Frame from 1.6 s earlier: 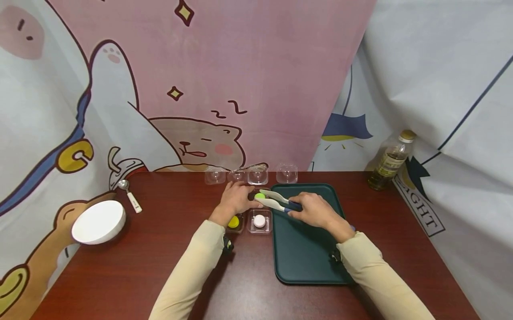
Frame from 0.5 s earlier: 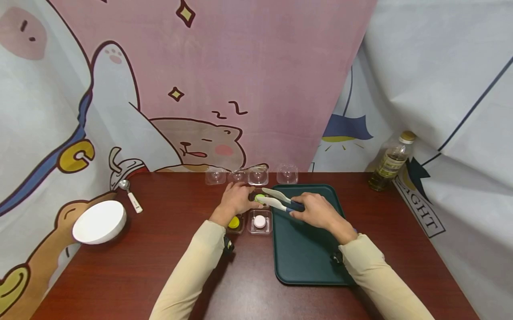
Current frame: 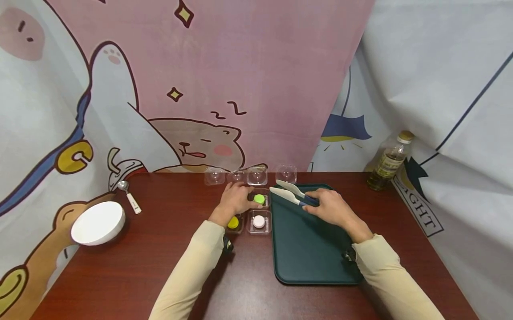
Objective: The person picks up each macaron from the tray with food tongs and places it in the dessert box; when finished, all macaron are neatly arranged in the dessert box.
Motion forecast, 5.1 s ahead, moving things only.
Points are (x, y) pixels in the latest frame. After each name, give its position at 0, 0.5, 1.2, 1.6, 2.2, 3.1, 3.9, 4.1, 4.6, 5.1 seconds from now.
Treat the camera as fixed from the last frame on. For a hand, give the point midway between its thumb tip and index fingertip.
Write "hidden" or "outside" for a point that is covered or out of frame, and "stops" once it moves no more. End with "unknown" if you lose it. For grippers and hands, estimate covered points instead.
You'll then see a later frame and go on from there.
blue and white food tongs: (309, 201) (332, 197) (354, 198) (360, 200) (359, 203) (355, 209) (354, 211) stops
right hand: (310, 201) (332, 196) (353, 198) (361, 200) (362, 205) (357, 208) (356, 205) (355, 198) (341, 179) (323, 177)

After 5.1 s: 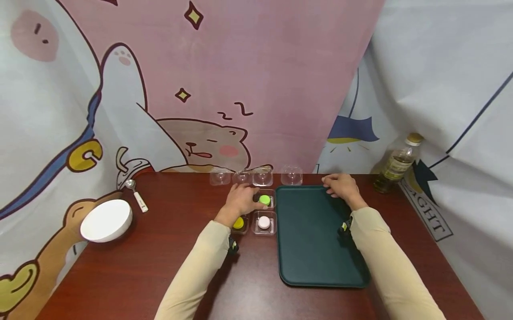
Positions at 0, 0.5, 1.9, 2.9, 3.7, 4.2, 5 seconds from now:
clear plastic lid: (292, 176) (292, 176) (292, 176) (291, 174) (295, 174) (288, 174) (280, 174)
right hand: (329, 179) (317, 174) (307, 179) (308, 180) (311, 178) (304, 179) (296, 177)

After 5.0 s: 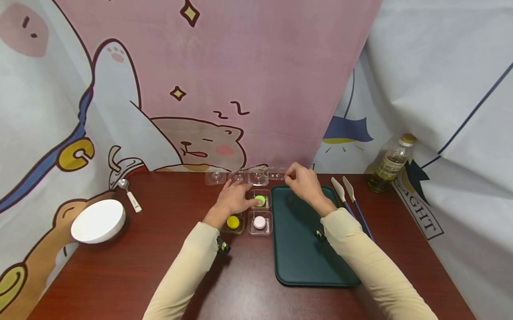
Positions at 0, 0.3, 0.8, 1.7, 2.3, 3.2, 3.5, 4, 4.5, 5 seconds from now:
clear plastic lid: (277, 174) (272, 175) (267, 175) (261, 184) (260, 196) stops
left hand: (263, 193) (264, 179) (266, 179) (263, 182) (261, 193) (261, 198) stops
right hand: (292, 177) (288, 178) (283, 179) (276, 186) (273, 194) (271, 198) stops

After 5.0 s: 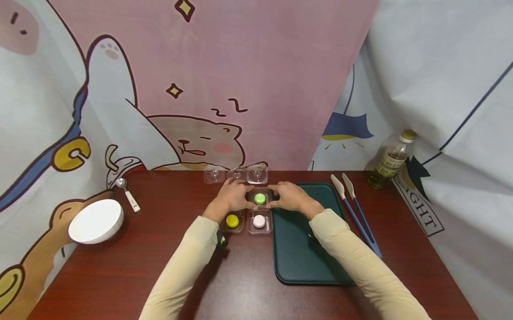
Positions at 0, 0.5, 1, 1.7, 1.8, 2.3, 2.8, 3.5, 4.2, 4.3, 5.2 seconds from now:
clear plastic lid: (257, 174) (257, 174) (257, 174) (257, 174) (257, 174) (257, 174) (257, 174) (257, 175) (257, 174) (257, 173) (264, 166)
left hand: (261, 198) (249, 191) (234, 191) stops
right hand: (272, 197) (272, 196) (274, 185) (280, 175) (280, 175) (277, 176) (274, 178) (272, 180) (272, 178) (273, 177) (279, 172)

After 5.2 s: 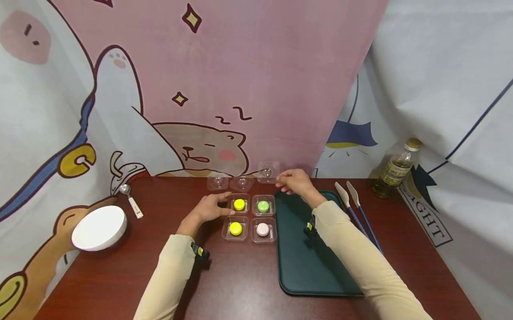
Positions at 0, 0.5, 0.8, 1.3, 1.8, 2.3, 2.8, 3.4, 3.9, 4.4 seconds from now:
clear plastic lid: (268, 172) (263, 175) (258, 175) (252, 176) (250, 177) (246, 181) (244, 186) (240, 196) (239, 201) (239, 202)
left hand: (239, 202) (235, 193) (237, 179) (246, 177) (246, 179) (244, 178) (242, 183) (239, 194) (238, 197) (237, 199)
right hand: (283, 179) (279, 179) (274, 178) (269, 178) (265, 180) (259, 184) (257, 188) (253, 195) (253, 198) (252, 200)

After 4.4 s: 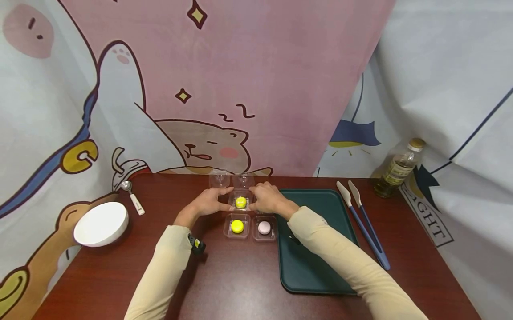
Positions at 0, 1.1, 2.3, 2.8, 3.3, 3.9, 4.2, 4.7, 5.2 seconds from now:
clear plastic lid: (220, 179) (220, 179) (220, 179) (220, 179) (220, 179) (223, 179) (223, 179) (224, 176) (236, 171)
left hand: (239, 197) (239, 200) (236, 197) (213, 183) (211, 183) (215, 184) (216, 184) (216, 181) (224, 177)
right hand: (254, 199) (253, 200) (259, 195) (278, 205) (278, 227) stops

